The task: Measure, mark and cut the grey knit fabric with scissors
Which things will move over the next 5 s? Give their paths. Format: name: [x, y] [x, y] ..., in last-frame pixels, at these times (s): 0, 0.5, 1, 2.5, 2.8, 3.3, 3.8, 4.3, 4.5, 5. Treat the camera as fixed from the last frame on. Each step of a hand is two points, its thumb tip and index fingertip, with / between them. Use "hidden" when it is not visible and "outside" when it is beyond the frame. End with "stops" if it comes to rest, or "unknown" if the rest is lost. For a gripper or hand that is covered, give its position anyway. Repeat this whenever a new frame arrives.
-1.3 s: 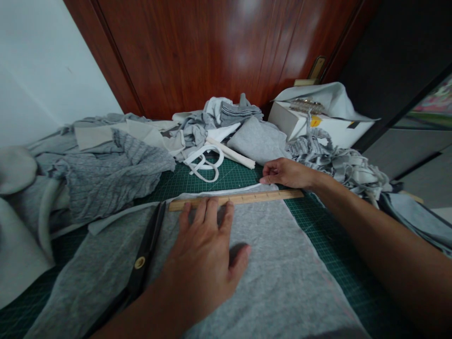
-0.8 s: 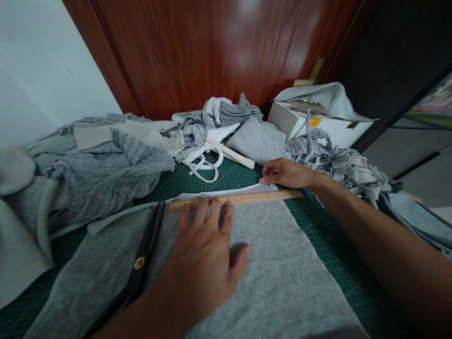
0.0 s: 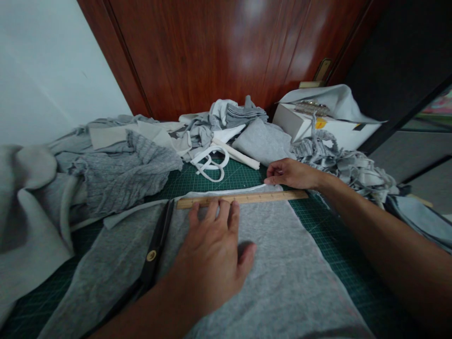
pink tailor's chalk: hidden [228, 189] [199, 175] [196, 181] hidden hidden hidden [196, 184] [193, 189] [195, 193]
left hand: [251, 241]/[239, 207] [254, 244]/[239, 208] [257, 248]/[237, 210] stops
right hand: [262, 184]/[270, 182] [226, 197]/[230, 201] [189, 190]/[192, 180] [192, 179]/[196, 187] [201, 187]/[207, 196] [222, 201]/[224, 207] [213, 197]/[202, 197] [194, 188]/[193, 188] [191, 194]/[192, 194] [194, 194]/[191, 197]

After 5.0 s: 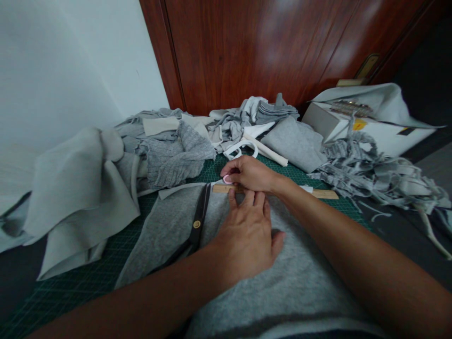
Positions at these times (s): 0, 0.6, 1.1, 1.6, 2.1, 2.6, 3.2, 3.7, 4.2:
pink tailor's chalk: [227, 179] [227, 180] [225, 181] [227, 182] [239, 182] [259, 182] [281, 183] [306, 183] [308, 173]
right hand: [227, 179]/[224, 181] [228, 181]/[227, 183] [227, 181]/[226, 184] [230, 182]/[226, 186] [241, 183]/[238, 187] [260, 183]/[257, 187] [283, 183]/[281, 188] [307, 184]/[306, 189] [305, 175]/[306, 174]

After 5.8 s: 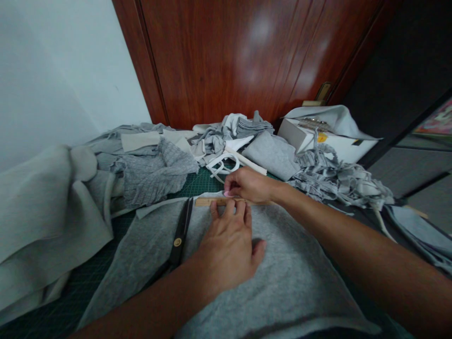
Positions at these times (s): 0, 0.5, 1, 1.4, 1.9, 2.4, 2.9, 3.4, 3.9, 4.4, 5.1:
wooden ruler: [252, 201] [252, 200] [251, 199] [251, 199] [252, 200] [252, 200] [250, 198] [244, 203] [179, 211] [199, 256] [191, 288]
pink tailor's chalk: [227, 193] [257, 193] [282, 192] [291, 184] [275, 191] [274, 189] [274, 187] [274, 185] [275, 187] [275, 190] [273, 191]
left hand: [266, 240]/[251, 208] [263, 238]/[250, 206] [263, 236]/[250, 206] [262, 236]/[250, 206] [263, 237]/[251, 207] [230, 206]/[233, 206] [226, 202]/[228, 204] [202, 214]/[202, 220] [127, 276]/[123, 285] outside/[208, 282] [208, 276]/[209, 221]
right hand: [228, 194]/[228, 197] [260, 193]/[258, 197] [285, 192]/[282, 197] [290, 184]/[290, 187] [273, 190]/[276, 193] [270, 191]/[275, 192] [270, 189]/[275, 189] [268, 188]/[275, 188] [267, 191]/[276, 189] [267, 192]/[276, 191] [269, 193]/[273, 193]

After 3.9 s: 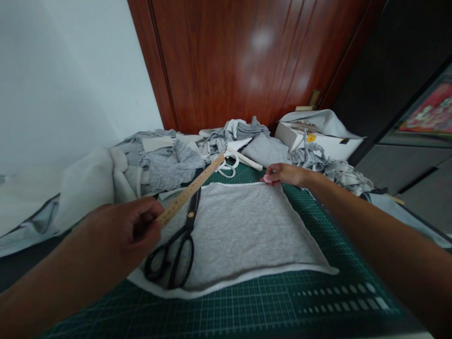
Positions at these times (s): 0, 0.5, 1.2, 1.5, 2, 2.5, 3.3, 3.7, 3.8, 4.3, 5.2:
wooden ruler: [192, 188] [206, 223] [200, 247] [200, 247] [200, 246] [202, 246] [207, 246] stops
left hand: [162, 224]/[158, 233] [188, 279]/[212, 243] [213, 238]/[214, 203] [208, 248]/[211, 196] [205, 253]/[212, 199] [209, 249]/[213, 203] [214, 246]/[214, 203] [214, 244]/[214, 196] [214, 244]/[214, 196] [211, 252]/[214, 194] [211, 250]/[215, 194]

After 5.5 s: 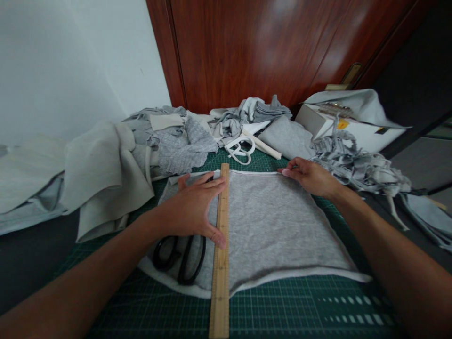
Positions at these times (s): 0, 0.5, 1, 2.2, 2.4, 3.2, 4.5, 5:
wooden ruler: [222, 237] [226, 238] [228, 235] [230, 237] [230, 236] [231, 235] [235, 236] [236, 236]
pink tailor's chalk: [285, 172] [285, 172] [290, 168] [286, 163] [287, 162] [251, 185] stops
left hand: [227, 240]/[229, 181] [233, 241]/[233, 182] [236, 237]/[235, 182] [235, 248]/[235, 182] [234, 242]/[234, 182] [237, 241]/[236, 182] [241, 244]/[241, 193] [243, 249]/[242, 193]
right hand: [282, 171]/[288, 173] [282, 171]/[288, 173] [287, 167]/[291, 167] [280, 163]/[288, 163] [280, 161]/[289, 160] [247, 186]/[255, 185] [248, 184]/[258, 185] [248, 182]/[258, 182]

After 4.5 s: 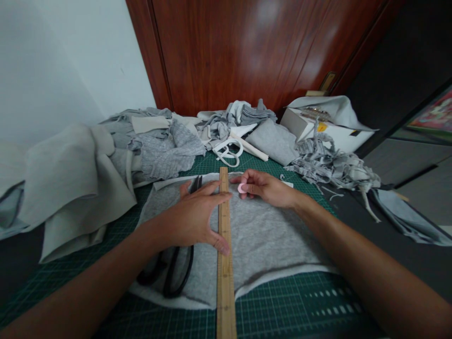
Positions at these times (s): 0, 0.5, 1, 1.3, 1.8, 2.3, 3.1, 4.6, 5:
left hand: [231, 249]/[231, 197] [233, 254]/[232, 196] [235, 253]/[234, 202] [234, 259]/[235, 204] [230, 266]/[231, 233] [220, 279]/[227, 244] [231, 260]/[233, 229] [236, 261]/[239, 213] [234, 267]/[238, 216]

